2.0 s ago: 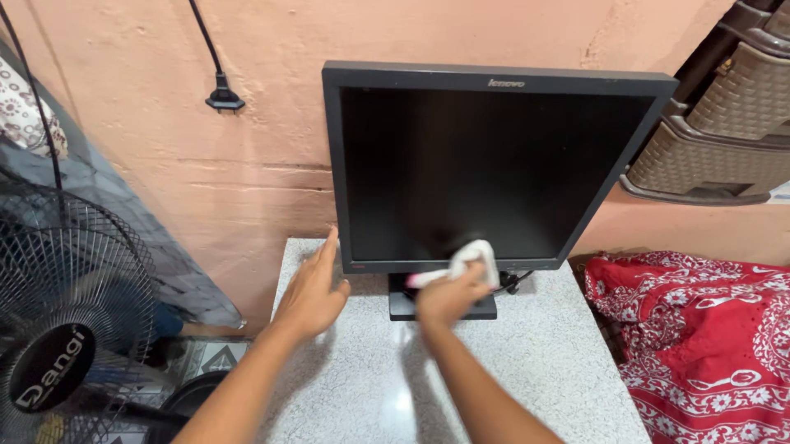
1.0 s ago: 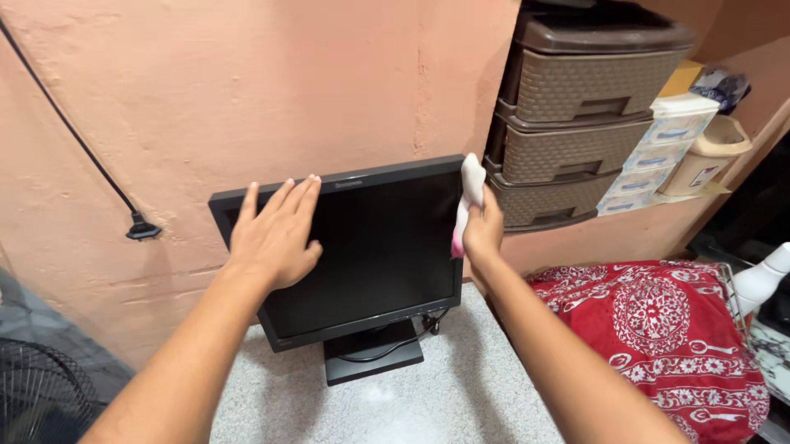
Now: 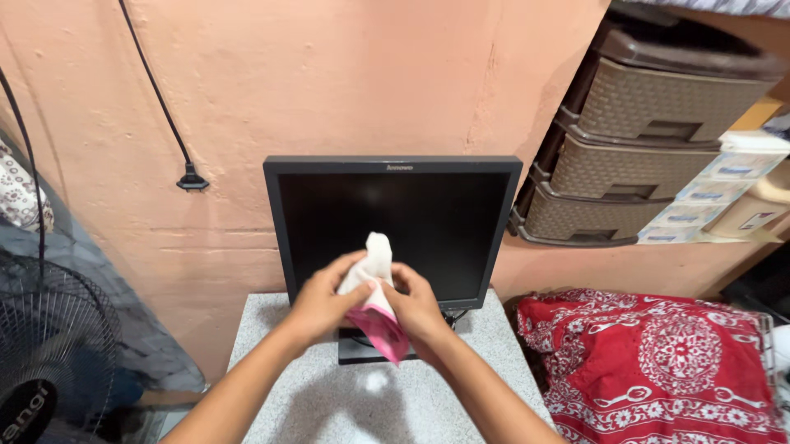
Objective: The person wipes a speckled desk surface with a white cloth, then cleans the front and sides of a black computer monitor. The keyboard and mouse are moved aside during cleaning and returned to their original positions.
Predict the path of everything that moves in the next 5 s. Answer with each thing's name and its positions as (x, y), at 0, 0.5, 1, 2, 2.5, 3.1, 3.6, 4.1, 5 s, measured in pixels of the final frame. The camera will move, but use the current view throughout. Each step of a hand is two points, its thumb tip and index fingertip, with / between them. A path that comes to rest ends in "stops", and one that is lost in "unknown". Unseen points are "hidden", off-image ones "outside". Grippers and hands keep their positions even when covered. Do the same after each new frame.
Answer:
white cloth with pink trim: (374, 294) (249, 144) (279, 254) (460, 332) (494, 302) (320, 341) (430, 239) (475, 244) (440, 369)
left hand: (374, 285)/(369, 253) (249, 175)/(240, 137) (279, 266)/(288, 270) (446, 331)/(459, 329) (352, 325)/(355, 302) (312, 315)/(277, 281) (312, 314)/(275, 282) (282, 272)/(249, 228) (354, 370)/(333, 345)
right hand: (377, 283)/(374, 268) (414, 211)/(398, 144) (415, 220)/(406, 153) (470, 327)/(482, 302) (496, 303)/(520, 300) (316, 351)/(324, 342) (400, 242)/(418, 234) (454, 256)/(472, 242) (431, 369)/(438, 346)

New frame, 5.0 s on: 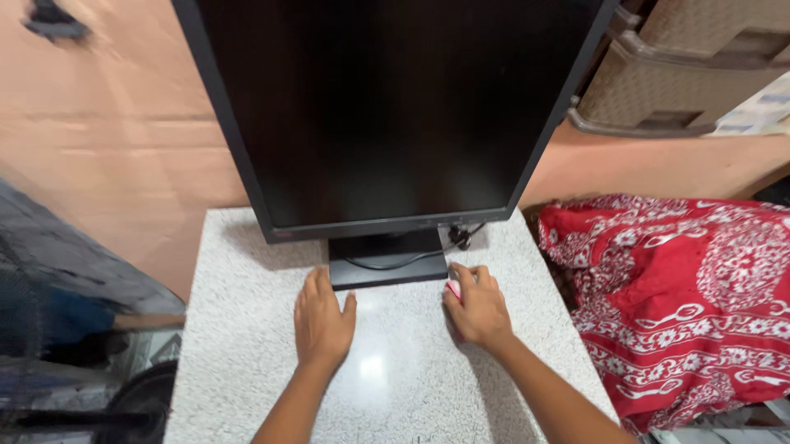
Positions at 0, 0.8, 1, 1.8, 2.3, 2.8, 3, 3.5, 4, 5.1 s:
white cloth with pink trim: (456, 290) (458, 296) (455, 300) (452, 301) (457, 305) (479, 327) (538, 406) (523, 339) (512, 345) (531, 234)
left hand: (350, 294)/(322, 265) (347, 290)/(329, 272) (349, 292)/(328, 262) (353, 286)/(333, 269) (347, 276)/(339, 268) (368, 358)/(347, 315) (361, 420)/(341, 373) (348, 437)/(317, 385) (339, 436)/(309, 383) (310, 319)/(312, 263)
right hand: (445, 290)/(452, 263) (444, 289)/(453, 270) (442, 292)/(450, 275) (442, 293)/(445, 266) (444, 295)/(445, 270) (444, 312)/(440, 289) (469, 403)/(457, 372) (525, 354)/(537, 320) (522, 360)/(515, 337) (560, 226)/(551, 184)

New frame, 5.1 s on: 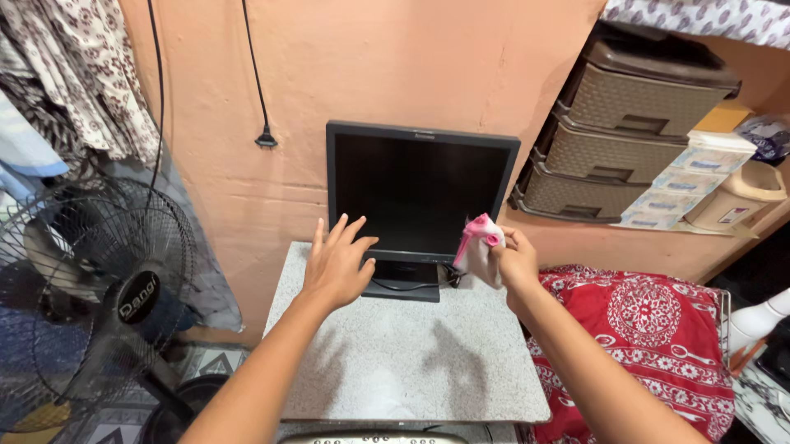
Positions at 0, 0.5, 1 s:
white cloth with pink trim: (479, 249) (431, 278) (404, 321)
left hand: (371, 262)/(374, 241) (389, 268)/(395, 249) (368, 346)/(367, 313)
right hand: (491, 244)/(489, 225) (451, 266)/(449, 251) (440, 316)/(423, 305)

